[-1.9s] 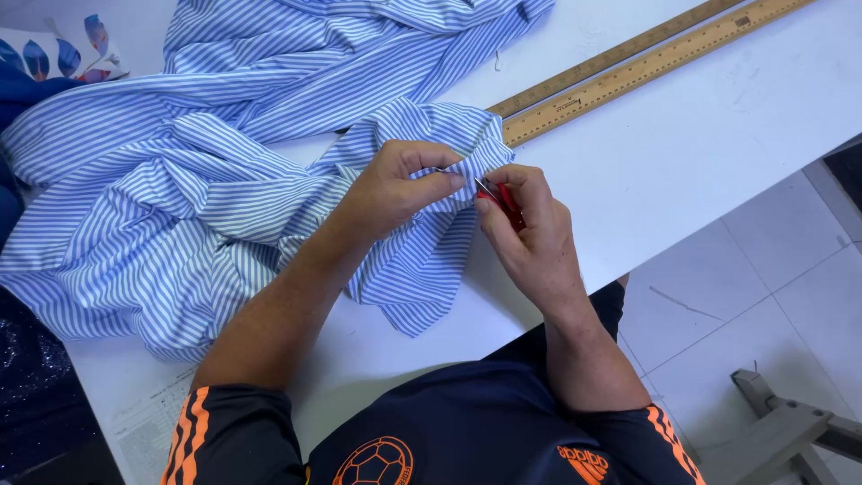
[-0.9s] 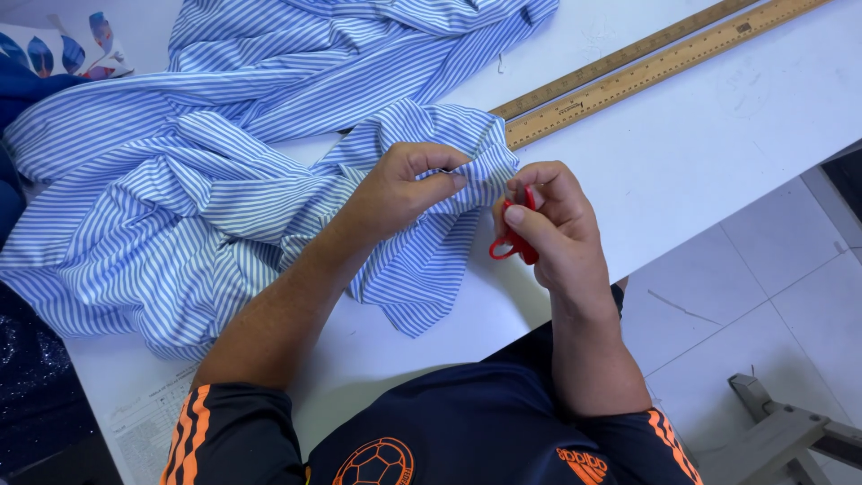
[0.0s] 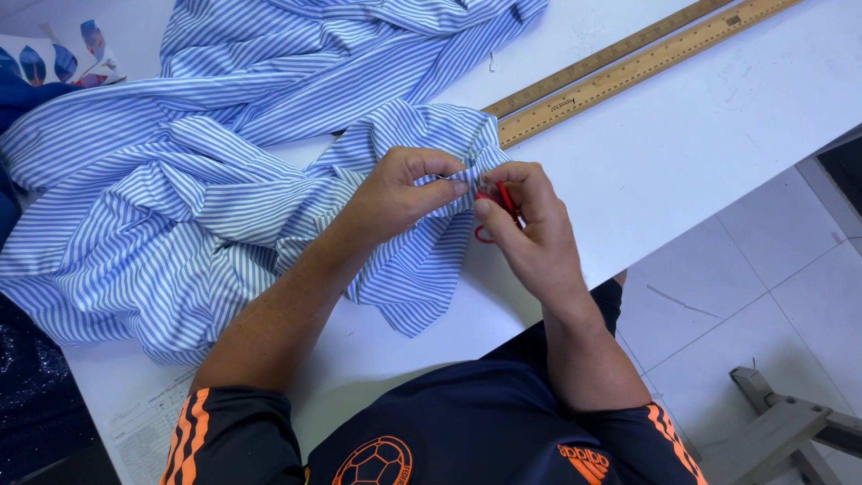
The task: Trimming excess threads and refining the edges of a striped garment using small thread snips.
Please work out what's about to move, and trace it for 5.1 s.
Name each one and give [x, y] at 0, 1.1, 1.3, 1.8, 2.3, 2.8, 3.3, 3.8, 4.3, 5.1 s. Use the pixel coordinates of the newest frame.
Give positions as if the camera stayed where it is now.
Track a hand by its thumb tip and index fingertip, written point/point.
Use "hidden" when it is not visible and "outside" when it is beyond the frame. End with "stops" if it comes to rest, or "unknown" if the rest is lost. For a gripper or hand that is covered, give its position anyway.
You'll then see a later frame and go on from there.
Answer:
red thread snips: [500, 203] [500, 203] [503, 228] [509, 206] [502, 202] [502, 202] [502, 202] [503, 203] [502, 203] [492, 204]

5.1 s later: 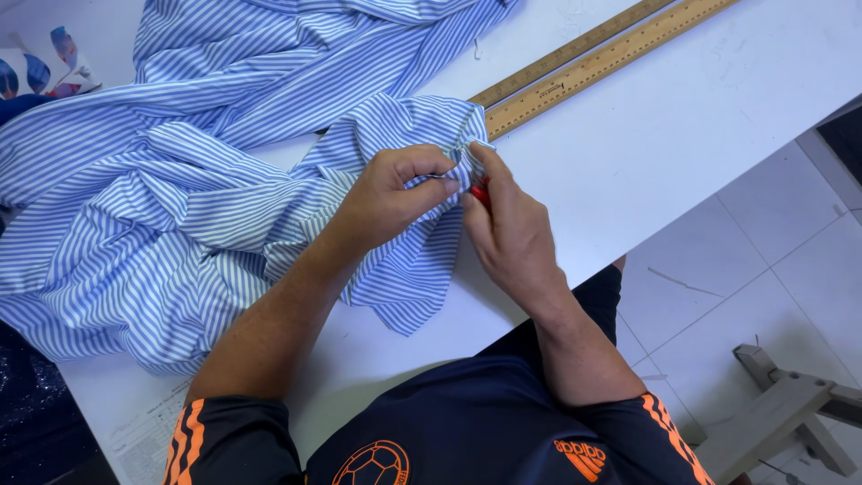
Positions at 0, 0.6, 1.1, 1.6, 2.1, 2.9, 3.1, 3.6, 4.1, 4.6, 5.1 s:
blue and white striped garment: [249, 189] [255, 184] [248, 186] [256, 195] [237, 187] [199, 183] [205, 186] [218, 185] [225, 183] [203, 179] [213, 184]
red thread snips: [480, 193] [510, 188] [515, 160] outside [580, 45] [486, 163] [483, 170] [476, 224] [484, 193] [461, 194] [474, 184]
left hand: [452, 181]/[469, 184] [453, 192]/[470, 199] [441, 175]/[460, 178] [422, 172]/[442, 166] [412, 177]/[445, 156] [388, 180]/[418, 166] [402, 179]/[414, 167] [378, 160]/[379, 157] [397, 153]/[390, 188] [405, 157]/[393, 195] [417, 176]/[417, 196]
right hand: [471, 197]/[476, 149] [485, 180]/[466, 160] [509, 151]/[498, 156] [610, 0]/[625, 8] [504, 130]/[475, 98] [464, 156]/[453, 124] [464, 160]/[456, 129] [479, 202]/[457, 198] [446, 172]/[441, 167] [435, 183]/[429, 184] [448, 170]/[439, 178]

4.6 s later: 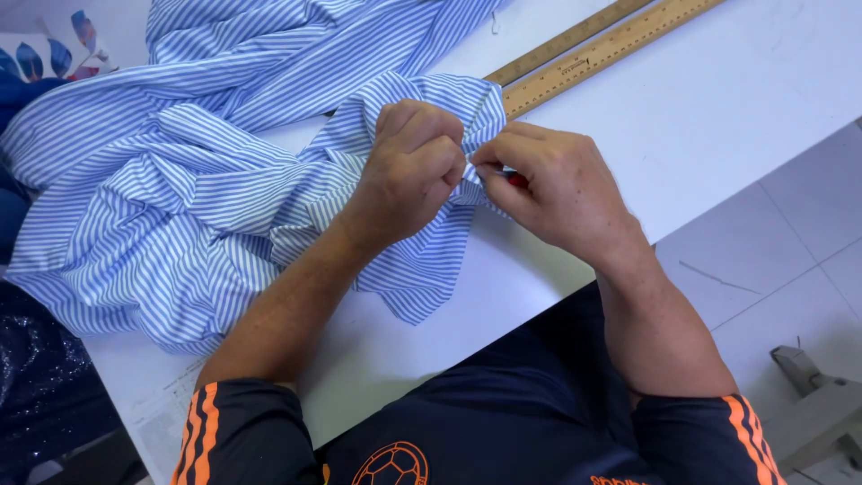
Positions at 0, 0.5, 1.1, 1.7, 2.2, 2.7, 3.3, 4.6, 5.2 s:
blue and white striped garment: [256, 168] [265, 174] [254, 175] [251, 172] [288, 172] [265, 193] [228, 193] [171, 181] [181, 181]
red thread snips: [516, 179] [529, 167] [564, 186] [553, 193] [529, 214] [536, 198] [409, 166] [389, 181] [382, 181]
left hand: [458, 141]/[445, 181] [471, 160]/[471, 182] [443, 231]/[440, 236] [462, 218]/[450, 212] [488, 162]/[487, 169] [284, 49]/[232, 120] [319, 119]/[356, 174] [257, 102]/[273, 171] [259, 103]/[293, 174]
right hand: [488, 168]/[481, 168] [501, 154]/[491, 162] [537, 135]/[528, 137] [517, 193]/[512, 200] [485, 208]/[489, 215] [495, 197]/[502, 209] [355, 193]/[366, 172] [348, 176]/[346, 165] [344, 179]/[329, 185]

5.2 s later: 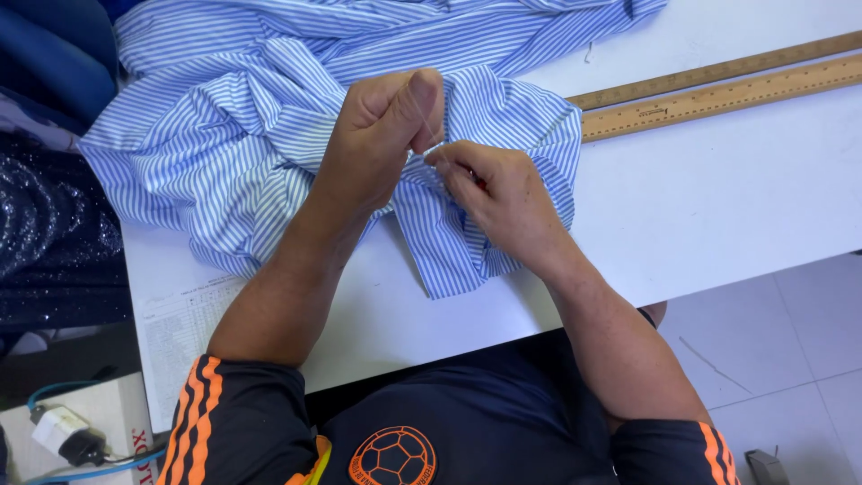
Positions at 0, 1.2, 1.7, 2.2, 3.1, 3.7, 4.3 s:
blue and white striped garment: [312, 119] [347, 117] [335, 121] [338, 137] [334, 121] stops
red thread snips: [478, 181] hidden hidden hidden [529, 199] [508, 185] [511, 176]
left hand: [430, 74]/[419, 148] [462, 154]/[461, 142] [463, 162]/[448, 172] [470, 180]/[466, 177] [471, 160]/[467, 169] [479, 163]/[483, 174] [481, 187]/[485, 200]
right hand: [445, 166]/[428, 168] [500, 129]/[499, 159] [488, 139]/[497, 179] [497, 162]/[499, 186] [508, 200]/[513, 170] [494, 187]/[504, 150] [498, 175]/[505, 136]

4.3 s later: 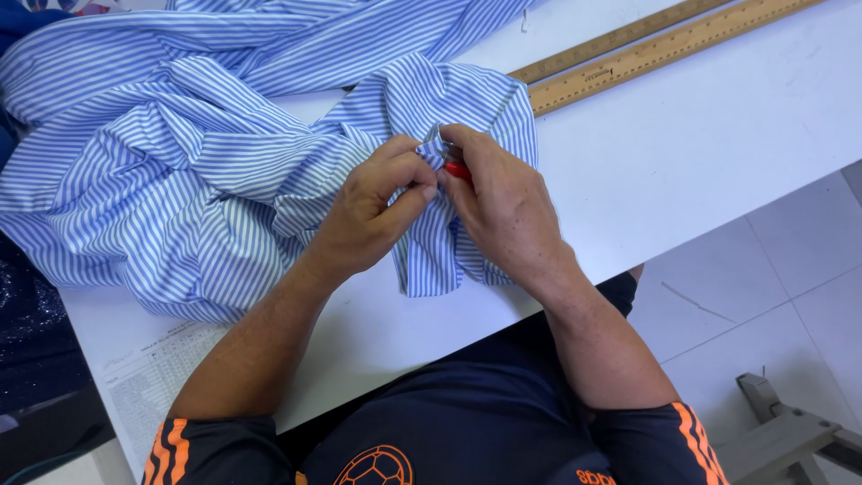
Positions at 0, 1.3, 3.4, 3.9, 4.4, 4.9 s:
blue and white striped garment: [261, 135] [314, 153] [443, 102] stops
red thread snips: [457, 167] [619, 248] [635, 221] [631, 224] [629, 225] [642, 223]
left hand: [427, 185]/[434, 197] [513, 254]/[505, 262] unknown
right hand: [443, 169]/[443, 126] [610, 258]/[605, 226] [628, 222]/[627, 194] [623, 224]/[615, 203] [620, 221]/[617, 201] [631, 231]/[628, 205]

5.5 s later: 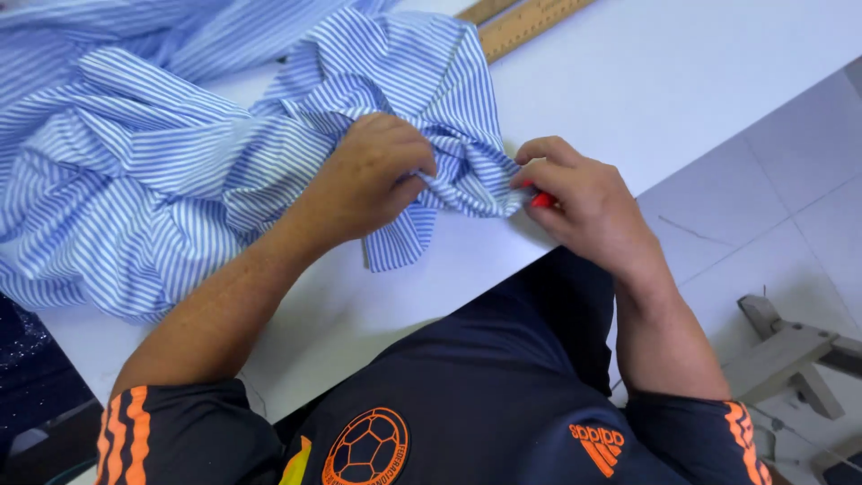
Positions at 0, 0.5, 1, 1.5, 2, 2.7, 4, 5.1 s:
blue and white striped garment: [195, 128] [191, 144] [183, 141] [191, 135] [184, 132] [185, 131] [194, 129] [193, 131]
red thread snips: [543, 199] [583, 115] [567, 100] [548, 94] [537, 90] [481, 167] [472, 149] [476, 153]
left hand: [424, 178]/[431, 173] [394, 157]/[415, 100] [403, 158]/[430, 115] [370, 117]/[390, 92] [417, 131]/[443, 123] [421, 128]/[436, 141] [423, 121]/[445, 132] [424, 126]/[440, 138]
right hand: [523, 202]/[514, 187] [540, 130]/[547, 114] [529, 101]/[537, 89] [500, 108]/[506, 97] [486, 105]/[491, 94] [457, 179]/[467, 152] [450, 156]/[456, 136] [447, 159]/[455, 136]

